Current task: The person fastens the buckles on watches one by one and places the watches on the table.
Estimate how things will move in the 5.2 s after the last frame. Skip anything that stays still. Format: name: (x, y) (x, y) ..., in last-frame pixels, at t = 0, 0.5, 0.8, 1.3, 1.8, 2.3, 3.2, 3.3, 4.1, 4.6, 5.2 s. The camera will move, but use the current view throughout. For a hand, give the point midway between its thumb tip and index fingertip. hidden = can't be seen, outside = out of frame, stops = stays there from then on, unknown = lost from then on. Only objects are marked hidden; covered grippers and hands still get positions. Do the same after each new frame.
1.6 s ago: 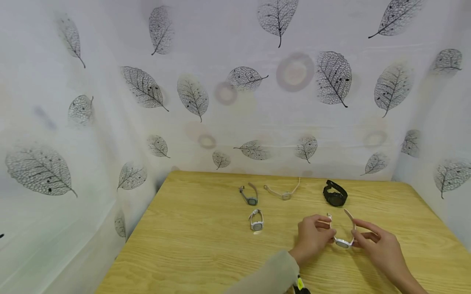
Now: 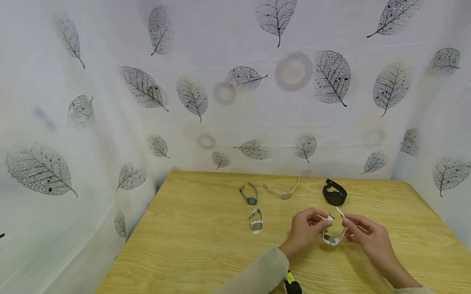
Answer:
white wristwatch: (332, 238) (327, 238) (326, 238) (325, 238) (324, 238) (325, 239) (322, 237) (322, 237) (324, 237) (323, 237) (317, 230)
left hand: (331, 220) (326, 214) (323, 214) (323, 214) (324, 215) (326, 219) (325, 219) (324, 219) (324, 220) (326, 225) (325, 221)
right hand: (342, 219) (341, 222) (339, 223) (338, 226) (335, 224) (334, 223) (330, 226) (330, 227) (329, 227) (327, 228) (332, 218)

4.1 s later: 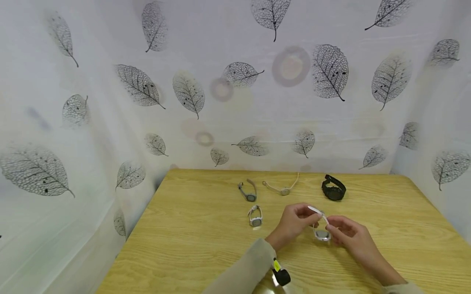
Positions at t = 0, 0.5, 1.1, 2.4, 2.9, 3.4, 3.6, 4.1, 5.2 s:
white wristwatch: (322, 233) (322, 233) (315, 227) (312, 219) (313, 222) (312, 223) (312, 223) (311, 223) (307, 218)
left hand: (322, 216) (324, 221) (324, 217) (320, 215) (318, 216) (318, 216) (318, 216) (317, 215) (313, 213)
right hand: (327, 223) (326, 224) (330, 214) (319, 206) stops

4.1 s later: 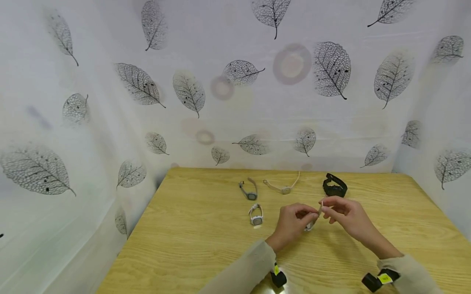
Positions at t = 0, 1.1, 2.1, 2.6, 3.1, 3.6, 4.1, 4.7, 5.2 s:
white wristwatch: (312, 222) (308, 217) (306, 215) (307, 215) (307, 216) (307, 220) (306, 221) (304, 220) (303, 221)
right hand: (322, 206) (322, 204) (320, 215) (319, 211) (318, 213) (319, 211) (317, 212) stops

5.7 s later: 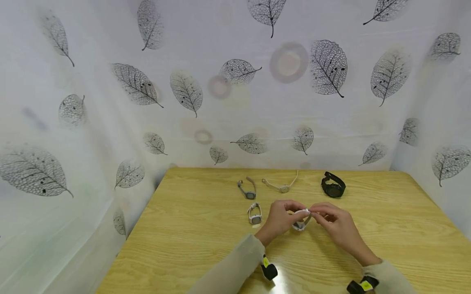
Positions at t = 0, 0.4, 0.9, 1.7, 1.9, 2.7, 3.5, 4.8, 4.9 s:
white wristwatch: (300, 220) (302, 216) (304, 212) (308, 213) (309, 214) (311, 220) (312, 224) stops
left hand: (310, 212) (307, 203) (304, 198) (306, 209) (306, 213) (308, 216) (309, 221) stops
right hand: (311, 212) (314, 205) (312, 210) (314, 209) (314, 211) (315, 217) (315, 221) stops

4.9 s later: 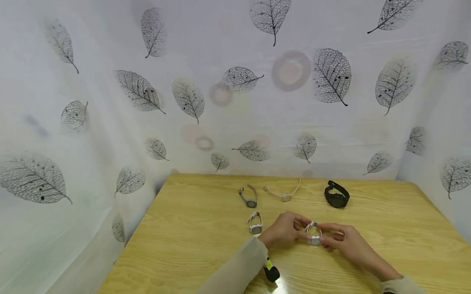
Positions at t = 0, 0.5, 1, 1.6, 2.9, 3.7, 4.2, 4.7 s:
left hand: (312, 231) (314, 221) (320, 200) (325, 184) (329, 189) (330, 192) (329, 190) (332, 187)
right hand: (319, 233) (325, 224) (343, 204) (348, 191) (344, 191) (344, 193) (346, 191) (350, 189)

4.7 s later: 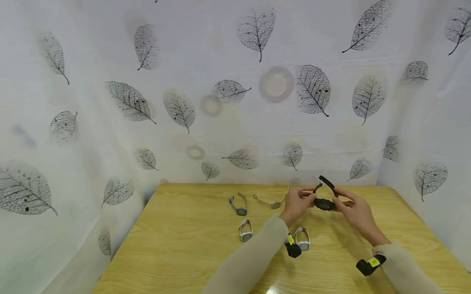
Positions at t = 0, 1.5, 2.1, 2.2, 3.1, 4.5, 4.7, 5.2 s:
black wristwatch: (325, 200) (321, 207) (322, 214) (322, 215) (319, 221) (316, 223) stops
left hand: (317, 192) (314, 195) (315, 200) stops
right hand: (334, 193) (330, 199) (332, 195) (332, 196) (328, 203) (325, 211) stops

